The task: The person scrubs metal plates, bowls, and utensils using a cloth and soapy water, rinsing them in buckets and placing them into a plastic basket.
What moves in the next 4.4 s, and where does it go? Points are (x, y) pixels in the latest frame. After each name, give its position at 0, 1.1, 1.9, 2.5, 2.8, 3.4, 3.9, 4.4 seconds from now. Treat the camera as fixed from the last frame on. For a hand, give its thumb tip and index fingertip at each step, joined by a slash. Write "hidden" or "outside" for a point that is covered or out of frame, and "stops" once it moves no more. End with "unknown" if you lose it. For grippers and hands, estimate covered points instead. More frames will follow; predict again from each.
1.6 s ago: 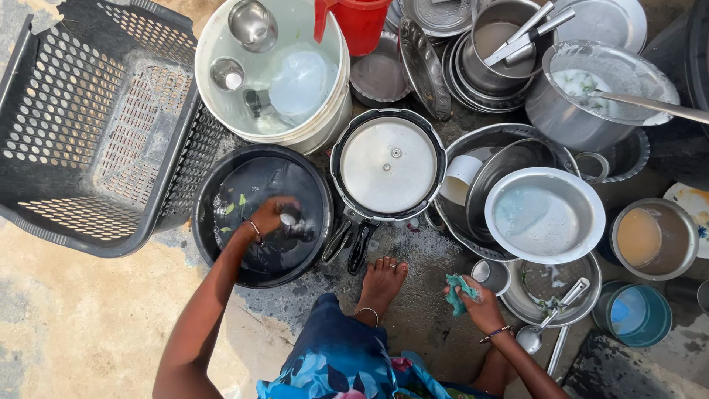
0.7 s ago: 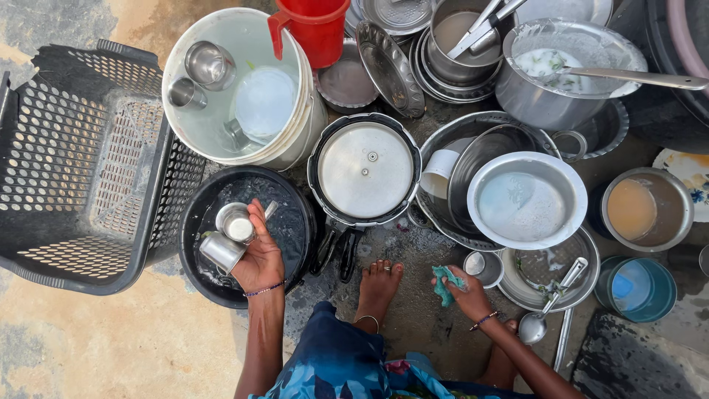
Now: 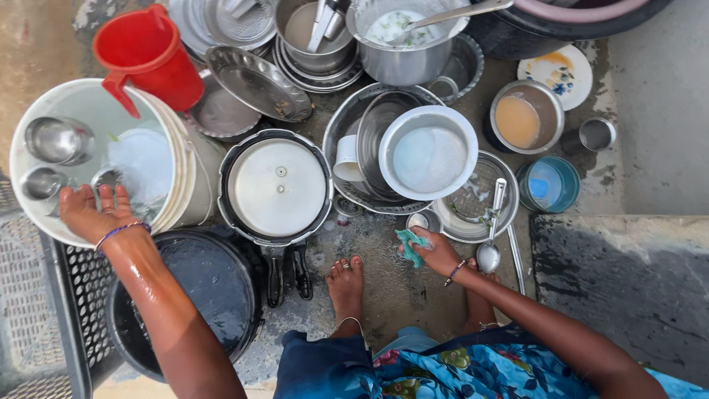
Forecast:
green scrubbing cloth: (412, 245) (408, 261) (504, 169) (567, 144) (553, 166) (556, 169) (541, 171) (545, 164)
small round steel bowl: (58, 141) (108, 116) (132, 154) (150, 182) stops
round steel mesh strainer lid: (474, 193) (474, 193) (474, 193) (474, 193) (474, 193) (474, 193) (474, 193) (480, 180)
left hand: (82, 191)/(70, 186) (153, 130)/(135, 122) (188, 157)/(175, 151) (487, 245)/(489, 234) (496, 194)/(495, 190) (381, 154)/(362, 151) (408, 157)/(401, 148) (477, 205)/(460, 189)
right hand: (412, 246)/(409, 231) (406, 259)/(402, 246) (500, 166)/(501, 159) (573, 150)/(578, 133) (551, 157)/(558, 151) (561, 172)/(565, 168) (529, 178)/(547, 165) (534, 160)/(542, 160)

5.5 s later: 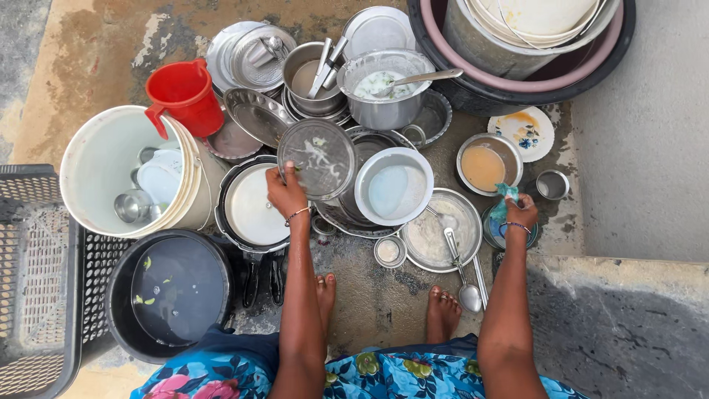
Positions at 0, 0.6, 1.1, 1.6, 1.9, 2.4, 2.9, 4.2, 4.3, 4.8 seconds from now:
green scrubbing cloth: (504, 204) (497, 201) (491, 198) (487, 200) (487, 201) (480, 202) (480, 201) (454, 229) (467, 231) (505, 218)
round steel mesh strainer lid: (317, 160) (226, 192) (236, 197) (263, 180) (225, 194) (237, 199) (283, 177) (444, 243) (441, 240) (433, 249)
left hand: (288, 160)/(284, 169) (217, 197)/(207, 202) (213, 197)/(208, 205) (229, 193)/(240, 195) (204, 195)/(203, 203) (220, 203)/(217, 212) (256, 190)/(264, 190) (437, 252)/(437, 226) (437, 254)/(433, 222) (428, 231)/(426, 227)
right hand: (506, 190)/(513, 190) (495, 191)/(502, 189) (491, 190)/(497, 188) (489, 191)/(496, 188) (488, 192)/(494, 189) (479, 195)/(486, 191) (484, 193)/(490, 189) (453, 237)/(465, 234) (466, 239)/(473, 237) (498, 224)/(509, 225)

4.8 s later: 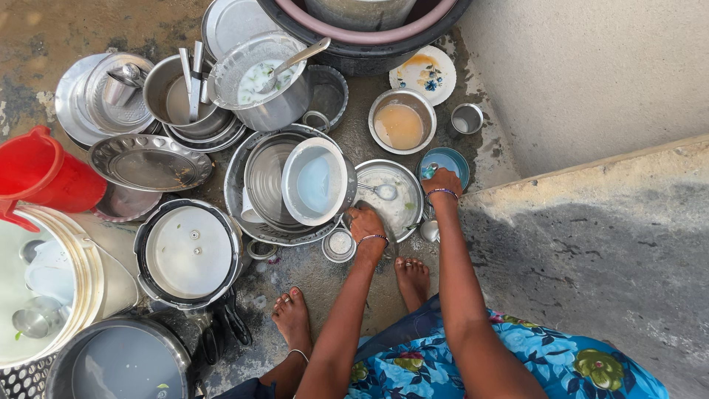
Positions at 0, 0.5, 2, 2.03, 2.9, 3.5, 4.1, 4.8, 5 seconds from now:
green scrubbing cloth: (429, 172) (436, 171) (315, 132) (310, 144) (309, 170) (317, 170) (322, 137) (296, 123) (297, 145)
round steel mesh strainer lid: (377, 227) (391, 202) (339, 157) (337, 158) (299, 154) (294, 146) (309, 144) (323, 164) (326, 173)
left hand: (366, 212)/(362, 209) (371, 215)/(366, 202) (293, 149)/(299, 146) (288, 147)/(295, 144) (252, 145)/(257, 133) (233, 134)/(241, 125) (264, 144)/(277, 136) (285, 164)/(296, 161) (297, 164)/(308, 164)
right hand: (425, 180)/(435, 177) (427, 179)/(441, 178) (323, 155)/(317, 138) (316, 165)/(308, 148) (326, 180)/(303, 165) (322, 182)/(322, 170) (329, 153)/(322, 131) (297, 136)/(293, 123) (304, 134)/(304, 126)

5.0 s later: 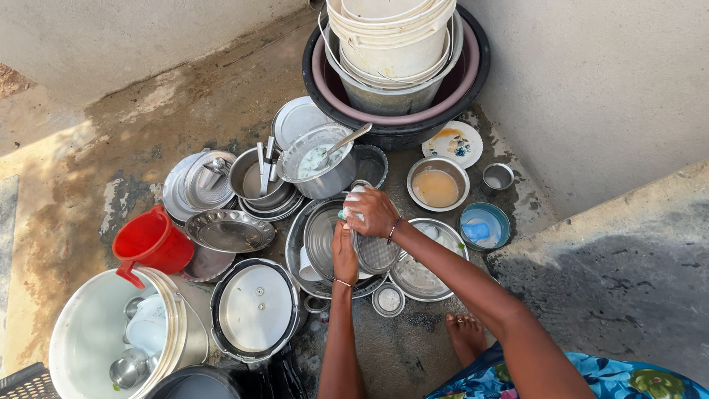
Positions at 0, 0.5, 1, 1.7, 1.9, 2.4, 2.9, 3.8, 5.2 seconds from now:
green scrubbing cloth: (348, 211) (363, 238) (375, 261) (369, 281) (368, 285) (367, 287) (367, 290) (454, 231) (503, 156)
round steel mesh strainer lid: (372, 235) (367, 205) (249, 305) outside outside outside outside (138, 292) (138, 292)
wide-rimmed aluminium bowl: (363, 241) (363, 241) (363, 241) (363, 241) (363, 241) (363, 241) (363, 241) (371, 233) (511, 122)
left hand: (348, 226)/(357, 226) (351, 214)/(355, 221) (232, 269)/(232, 282) outside (239, 396)/(225, 393) outside outside (367, 261)/(366, 271) (415, 223)/(410, 214)
right hand: (354, 201)/(354, 195) (374, 175)/(362, 182) (379, 243)/(371, 253) (368, 264)/(365, 271) (367, 268)/(364, 274) (365, 270)/(363, 278) (367, 270)/(362, 280) (453, 236)/(457, 222) (514, 138)/(516, 143)

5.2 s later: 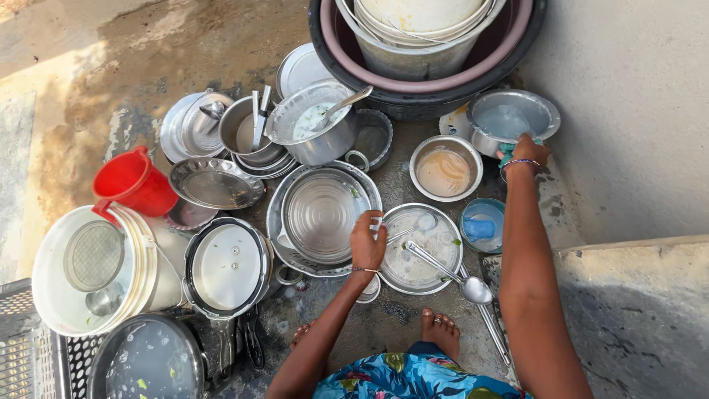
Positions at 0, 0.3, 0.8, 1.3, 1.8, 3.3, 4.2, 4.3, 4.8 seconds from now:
green scrubbing cloth: (506, 154) (514, 148) (505, 153) (475, 207) (463, 209) (400, 257) (418, 254) (384, 259) (410, 264)
wide-rimmed aluminium bowl: (512, 121) (485, 131) stops
round ridged steel plate: (326, 215) (317, 223) (340, 225) (303, 205) (338, 216) (377, 224) (378, 216) (384, 212) (387, 219)
left hand: (383, 227)/(379, 216) (293, 241)/(273, 236) (292, 242)/(288, 236) (269, 241)/(256, 218) (305, 254)/(285, 234) (332, 217)/(332, 197) (336, 215)/(332, 198) (344, 225)/(332, 210) (328, 218)/(317, 205)
right hand: (521, 134)/(525, 139) (503, 144)/(512, 144) (502, 153)/(509, 153) (472, 210)/(477, 213) (459, 214)/(457, 212) (395, 268)/(398, 267) (411, 273)/(402, 263) (395, 269)/(387, 259) (405, 271)/(398, 267)

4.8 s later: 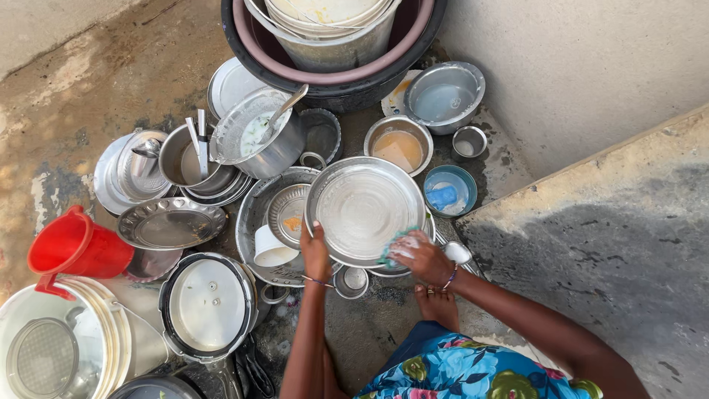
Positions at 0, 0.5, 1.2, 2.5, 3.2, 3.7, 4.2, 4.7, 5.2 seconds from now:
green scrubbing cloth: (397, 248) (422, 158) (355, 227) (396, 207) hidden hidden (385, 209) (405, 229) (416, 232)
round ridged steel plate: (364, 212) (375, 209) (385, 218) (389, 245) (409, 241) (395, 252) (313, 252) (247, 265) (194, 308)
left hand: (308, 221)/(293, 212) (314, 215)/(331, 210) (330, 224)/(343, 217) (376, 253)/(365, 268) (429, 288)/(419, 282) (422, 299)/(410, 295) (356, 273)/(349, 276) (280, 275)/(269, 272) (236, 281)/(230, 285)
right hand: (393, 256)/(386, 254) (430, 160)/(424, 155) (362, 234)/(347, 211) (395, 207)/(393, 205) (444, 201)/(410, 203) (446, 212)/(419, 211) (401, 207)/(378, 198) (420, 218)/(398, 209) (432, 223)/(408, 213)

